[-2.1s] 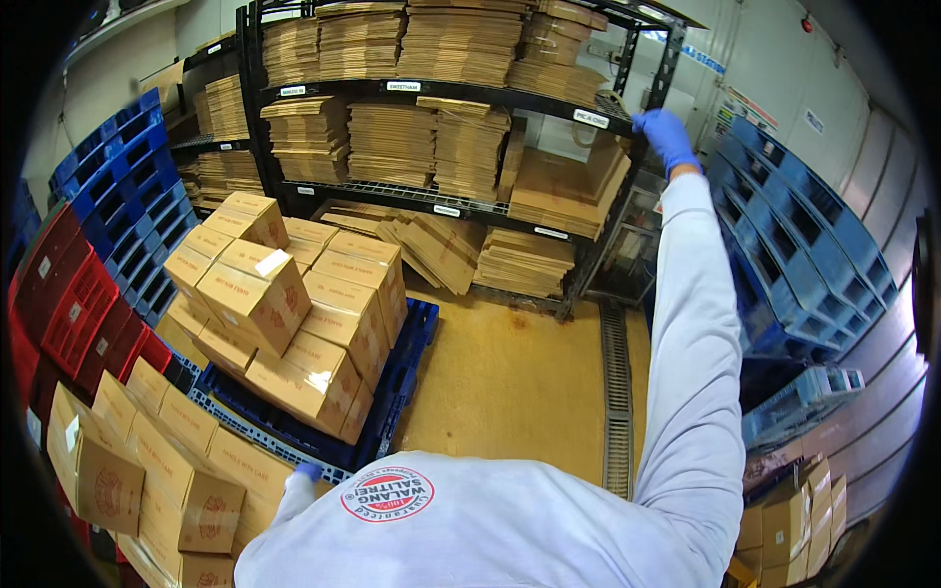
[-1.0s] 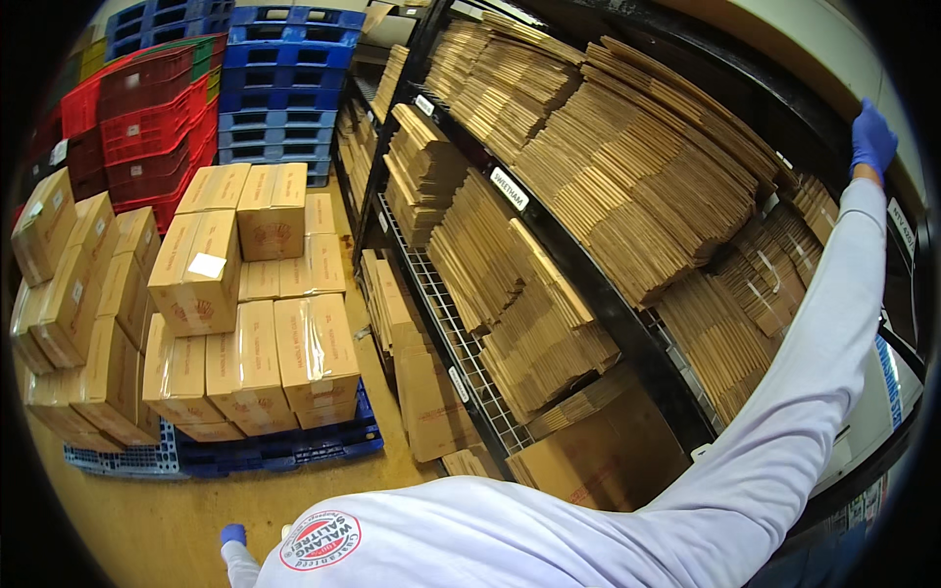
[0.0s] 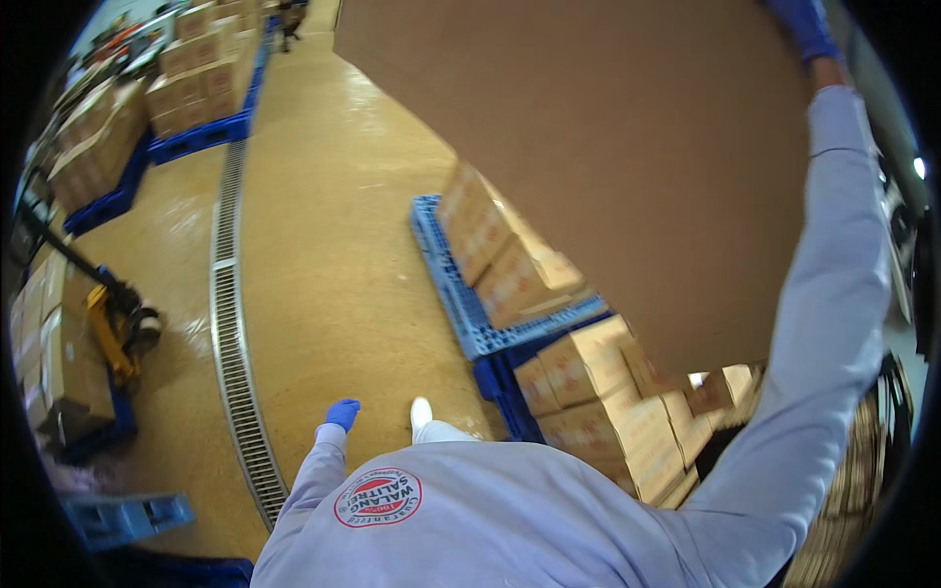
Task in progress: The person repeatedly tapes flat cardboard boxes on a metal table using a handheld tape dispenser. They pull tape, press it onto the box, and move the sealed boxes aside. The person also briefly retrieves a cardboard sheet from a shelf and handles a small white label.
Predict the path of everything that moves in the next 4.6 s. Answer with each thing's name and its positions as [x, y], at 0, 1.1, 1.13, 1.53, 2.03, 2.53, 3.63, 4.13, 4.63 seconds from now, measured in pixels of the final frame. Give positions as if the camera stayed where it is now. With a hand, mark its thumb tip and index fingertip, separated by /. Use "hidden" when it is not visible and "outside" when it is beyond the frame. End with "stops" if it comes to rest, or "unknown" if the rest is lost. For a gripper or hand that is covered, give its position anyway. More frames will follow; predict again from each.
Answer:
large plain cardboard sheet: hidden [336, 76] [337, 65] [338, 47] [346, 35] [325, 28] outside stops
left hand: [359, 406]/[358, 405] [220, 222]/[217, 230] [220, 203]/[218, 211] [258, 134]/[253, 142] [265, 134]/[261, 141] [323, 54]/[321, 59] outside stops

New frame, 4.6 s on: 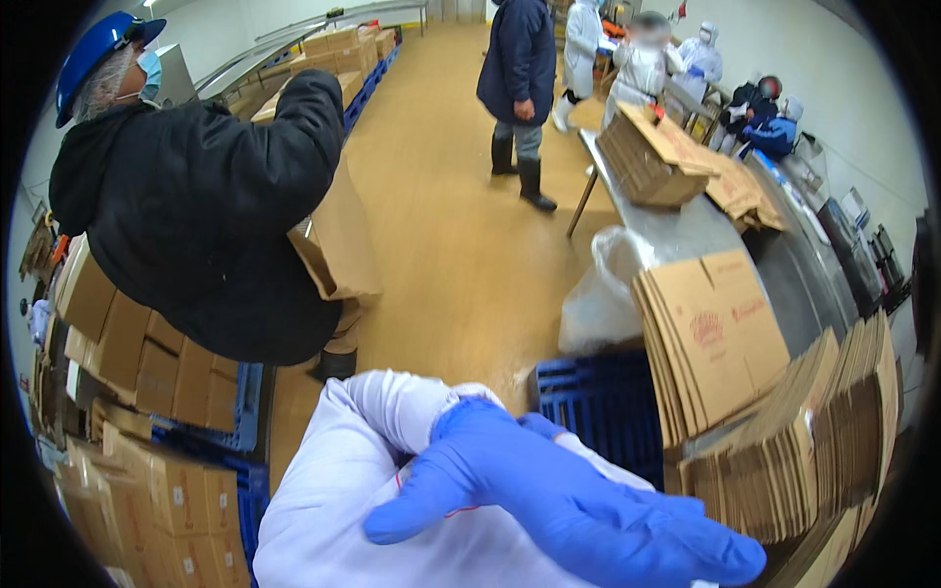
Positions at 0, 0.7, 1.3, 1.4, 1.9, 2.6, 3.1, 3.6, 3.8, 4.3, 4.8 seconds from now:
red tape dispenser: [654, 113] [654, 113] [654, 113] [654, 113] [654, 113] [652, 129] [681, 120] [667, 96] [666, 116] [681, 153] [701, 190]
flat printed cardboard box: [665, 140] [665, 140] [665, 140] [665, 140] [665, 140] [665, 140] [652, 141] [674, 88] [658, 131] [670, 152] [686, 211]
left hand: [395, 532]/outside [572, 83]/[654, 96] [591, 49]/[636, 63] [585, 44]/[624, 57] [604, 67]/[620, 81] [604, 130]/[613, 135] [624, 138]/[639, 139] [654, 83]/[660, 84] [642, 125]/[646, 136] [638, 141]/[654, 139] [717, 181]/[727, 173]
right hand: [510, 431]/[512, 430] [572, 277]/[571, 280] [576, 198]/[575, 201] [579, 197]/[578, 201] [627, 124]/[628, 128] [655, 130]/[664, 141] [677, 128]/[691, 132] [667, 112]/[685, 102] [668, 130]/[684, 123] [672, 156]/[699, 165] [699, 190]/[712, 204]

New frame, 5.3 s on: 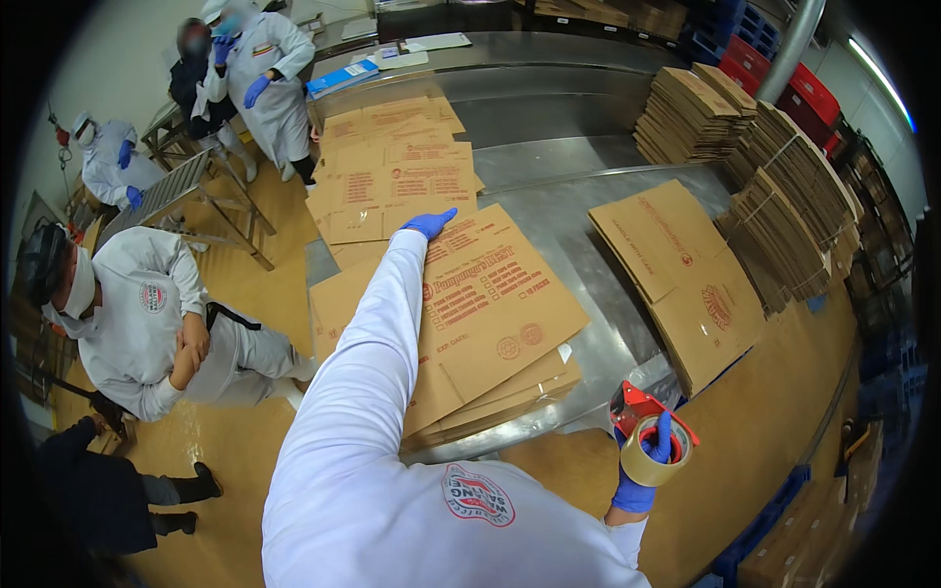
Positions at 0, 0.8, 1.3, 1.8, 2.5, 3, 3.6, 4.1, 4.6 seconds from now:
red tape dispenser: [651, 434] [543, 347] [472, 260] [278, 268] [323, 355] [250, 322] [415, 250] [407, 237] [429, 264]
flat printed cardboard box: [463, 312] [389, 312] [381, 286] [338, 299] [346, 280] [342, 280] [354, 283] [308, 255] [287, 191]
flat printed cardboard box: hidden hidden hidden hidden hidden hidden hidden [314, 345] [324, 272]
left hand: [455, 212]/[440, 212] [331, 225]/[321, 228] [305, 237]/[295, 215] [312, 404]/[277, 342] [335, 378]/[299, 325] [321, 380]/[287, 324] [382, 343]/[385, 305] [360, 301]/[378, 305] [325, 340]/[291, 305]
right hand: [621, 430]/[654, 409] [511, 354]/[555, 315] [446, 278]/[464, 248] [281, 253]/[280, 237] [323, 331]/[326, 321] [261, 304]/[273, 321] [445, 196]/[422, 192] [407, 237]/[431, 202] [428, 263]/[440, 238]

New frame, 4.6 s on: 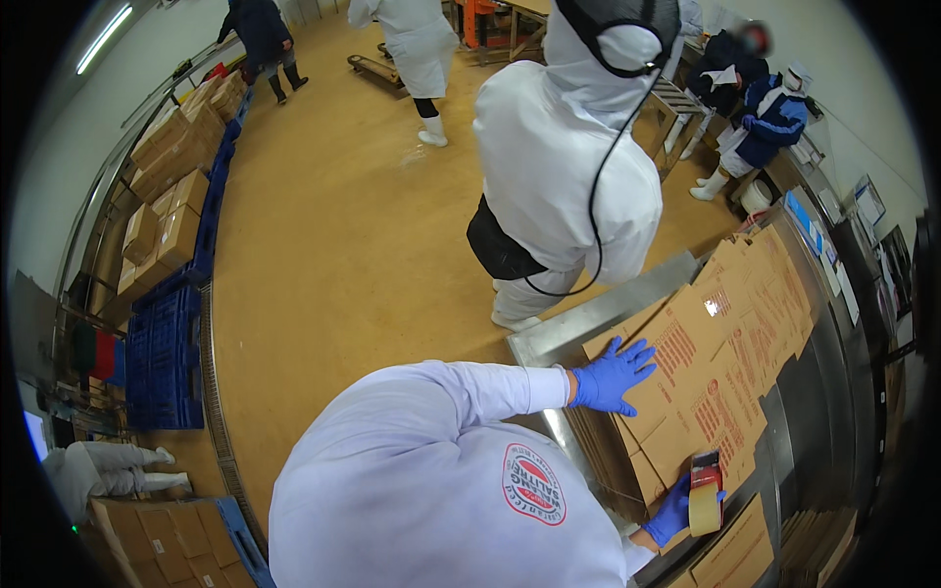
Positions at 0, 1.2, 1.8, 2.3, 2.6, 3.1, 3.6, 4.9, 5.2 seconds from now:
red tape dispenser: [704, 492] [623, 425] [674, 391] [701, 433] [688, 385] [632, 452] [674, 413] [711, 506] [731, 462]
flat printed cardboard box: [691, 400] [683, 404] [683, 403] [745, 321] [745, 321] [745, 321] [745, 321] hidden hidden
flat printed cardboard box: hidden hidden hidden [682, 421] [689, 413] [692, 428] [690, 424] [751, 334] [751, 334]
left hand: [632, 415]/[653, 366] [591, 414]/[622, 361] [604, 395]/[635, 345] [621, 403]/[662, 351] [608, 432]/[643, 387] [617, 439]/[649, 399] [619, 439]/[654, 396] [651, 474]/[664, 460] [621, 436]/[651, 389]
right hand: [699, 476]/[719, 484] [626, 403]/[644, 393] [668, 376]/[674, 359] [708, 411]/[722, 407] [707, 366]/[715, 364] [657, 433]/[661, 429] [669, 408]/[677, 398] [705, 481]/[728, 486] [733, 454]/[741, 445]

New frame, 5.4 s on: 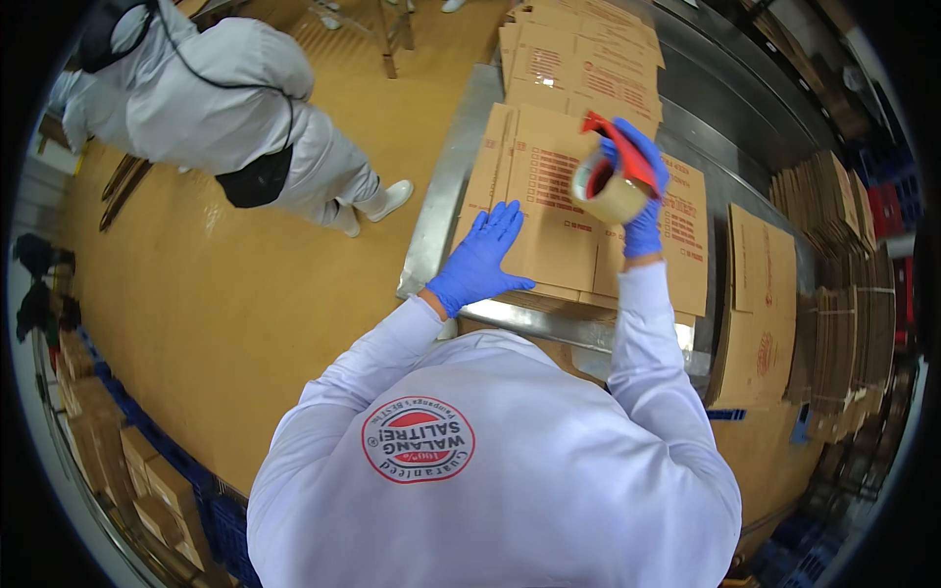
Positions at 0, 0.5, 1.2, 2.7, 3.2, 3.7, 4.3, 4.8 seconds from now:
red tape dispenser: [615, 172] [563, 235] [598, 233] [570, 302] [624, 283] [576, 560] [628, 476] [515, 513]
flat printed cardboard box: [595, 213] [597, 217] [614, 213] [624, 103] stops
flat printed cardboard box: hidden hidden hidden [611, 229] [623, 234] [639, 277] [653, 280] [637, 248]
left hand: [532, 287]/[520, 215] [532, 289]/[523, 224] [559, 291]/[545, 223] [537, 302]/[528, 239] [535, 299]/[531, 229] [603, 390]/[656, 365] [589, 322]/[640, 289] [609, 301]/[648, 242]
right hand: [615, 151]/[624, 135] [554, 220]/[563, 198] [578, 235]/[576, 219] [560, 269]/[572, 260] [592, 282]/[596, 270] [587, 543]/[588, 533] [635, 466]/[638, 456] [559, 488]/[556, 484]

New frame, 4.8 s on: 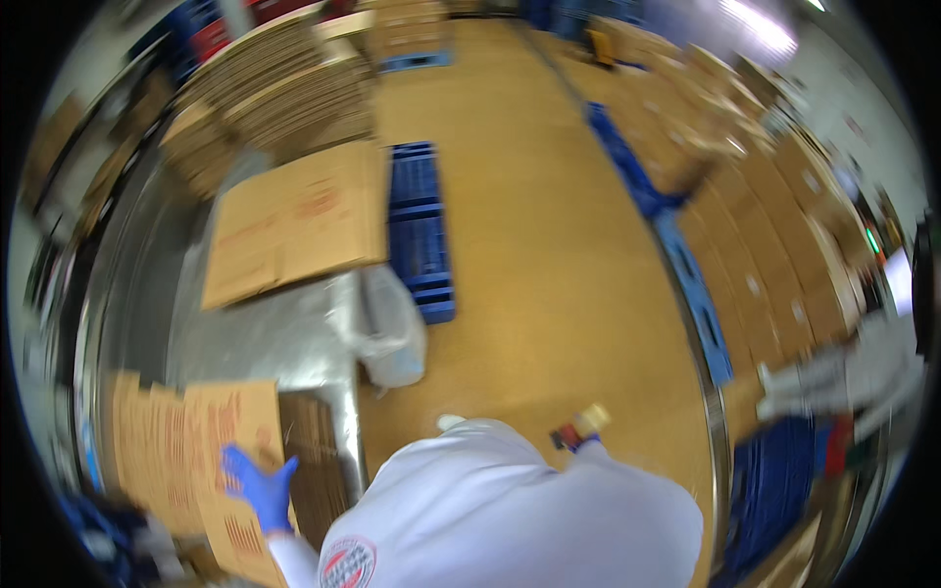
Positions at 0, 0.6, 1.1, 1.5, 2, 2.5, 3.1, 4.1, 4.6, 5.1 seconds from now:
red tape dispenser: [579, 428] [396, 267] [374, 292] [224, 402] [229, 483] [255, 481] [257, 498] [261, 432] [257, 520] [287, 522]
flat printed cardboard box: [235, 470] [120, 454] [237, 481] [246, 455] [251, 445] [257, 433] [255, 421] [161, 432] stops
flat printed cardboard box: hidden [199, 452] hidden hidden hidden hidden hidden [265, 471] [266, 483] [250, 487]
left hand: [295, 465]/[233, 445] [208, 493]/[183, 495] [288, 499]/[296, 479] [315, 521]/[266, 525] [318, 514]/[267, 517] [315, 514]/[266, 519] [311, 507]/[263, 510] [312, 540]/[281, 558] [349, 529]/[303, 543] [322, 533]/[282, 544]
right hand: [533, 396]/[533, 395] [365, 271]/[361, 273] [361, 317]/[350, 286] [224, 425]/[204, 406] [223, 490]/[216, 483] [244, 483]/[244, 488] [240, 497]/[246, 505] [251, 441]/[242, 438] [247, 529]/[239, 527] [279, 535]/[271, 529]

